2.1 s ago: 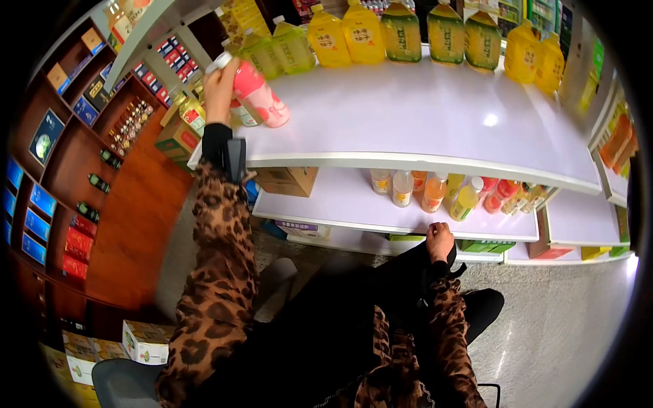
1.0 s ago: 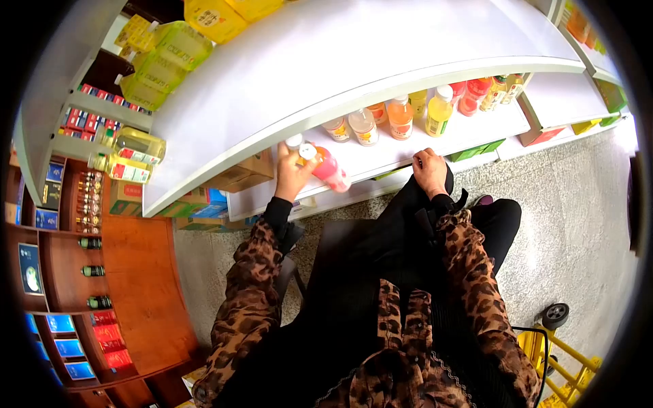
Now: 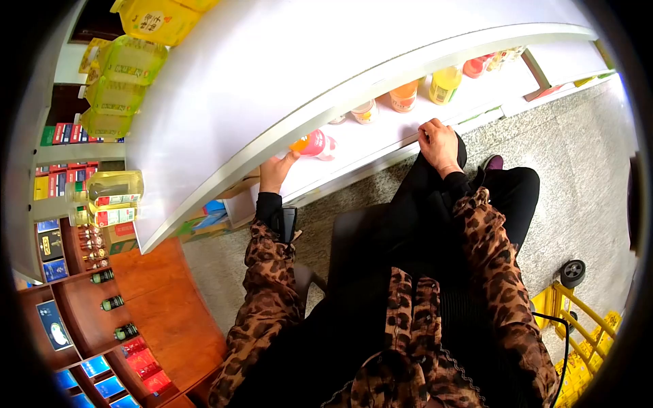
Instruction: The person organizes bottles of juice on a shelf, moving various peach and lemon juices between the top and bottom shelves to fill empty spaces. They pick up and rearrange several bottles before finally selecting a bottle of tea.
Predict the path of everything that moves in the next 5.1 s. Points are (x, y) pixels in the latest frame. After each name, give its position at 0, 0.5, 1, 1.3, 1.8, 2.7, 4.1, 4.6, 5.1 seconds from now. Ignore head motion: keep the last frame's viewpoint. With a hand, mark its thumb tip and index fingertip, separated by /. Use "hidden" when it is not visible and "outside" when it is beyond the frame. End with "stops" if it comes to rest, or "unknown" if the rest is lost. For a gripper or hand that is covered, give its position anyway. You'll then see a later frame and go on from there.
pair of pink peach juice bottles: (313, 145) (310, 144) (310, 141) (315, 132) (309, 132) stops
pair of yellow tea bottles with white labels: (109, 198) (109, 198) (109, 198) (109, 198) (109, 198) (117, 187) (174, 321) (282, 177) (281, 160)
left hand: (304, 146)/(287, 125) (315, 164)/(286, 130) (338, 151)/(330, 147) (337, 135)/(322, 126) (322, 180)/(316, 160) (89, 173)/(86, 185) (153, 366)/(112, 322) (284, 166)/(273, 149) (268, 151)/(261, 144)

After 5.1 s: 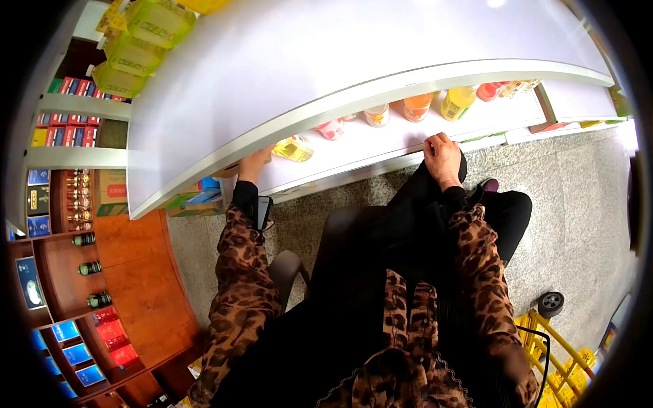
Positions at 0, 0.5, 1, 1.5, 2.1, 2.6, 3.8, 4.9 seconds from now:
pair of yellow tea bottles with white labels: (291, 149) (283, 149) (283, 150) (302, 138) stops
left hand: (278, 138)/(271, 130) (283, 146)/(274, 135) (304, 164)/(291, 150) (313, 150)/(303, 133) (287, 137)/(272, 126) (288, 138)/(270, 131) (291, 139)/(271, 133) (292, 146)/(276, 138)

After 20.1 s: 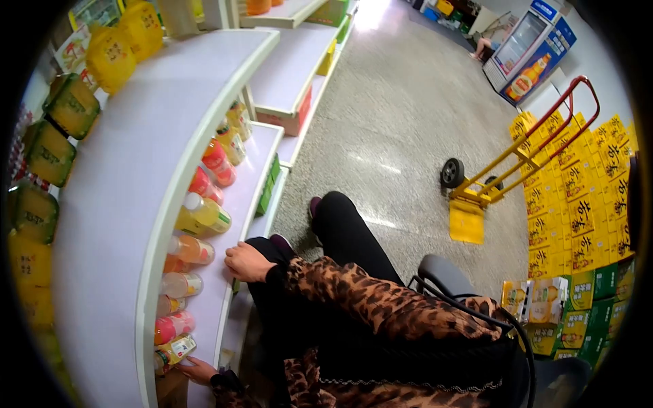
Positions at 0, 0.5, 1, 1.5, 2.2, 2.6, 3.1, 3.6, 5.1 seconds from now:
single yellow tea bottle with white cap: (240, 120) (240, 120) (240, 120) (240, 120) (242, 118) (242, 126) (251, 117) (310, 109) (220, 6)
left hand: (189, 355)/(176, 360) (189, 356)/(177, 361) (189, 355)/(177, 361) (191, 355)/(177, 360) (208, 368)/(197, 369) (231, 355)/(215, 346) (228, 297)/(203, 261) (162, 161)/(149, 117) (171, 164)/(162, 135)
right hand: (235, 267)/(237, 264) (235, 268)/(237, 265) (236, 269)/(236, 266) (236, 252)/(234, 251) (230, 96)/(238, 82) (225, 109)/(226, 97) (255, 109)/(256, 95) (310, 89)/(307, 72) (201, 4)/outside

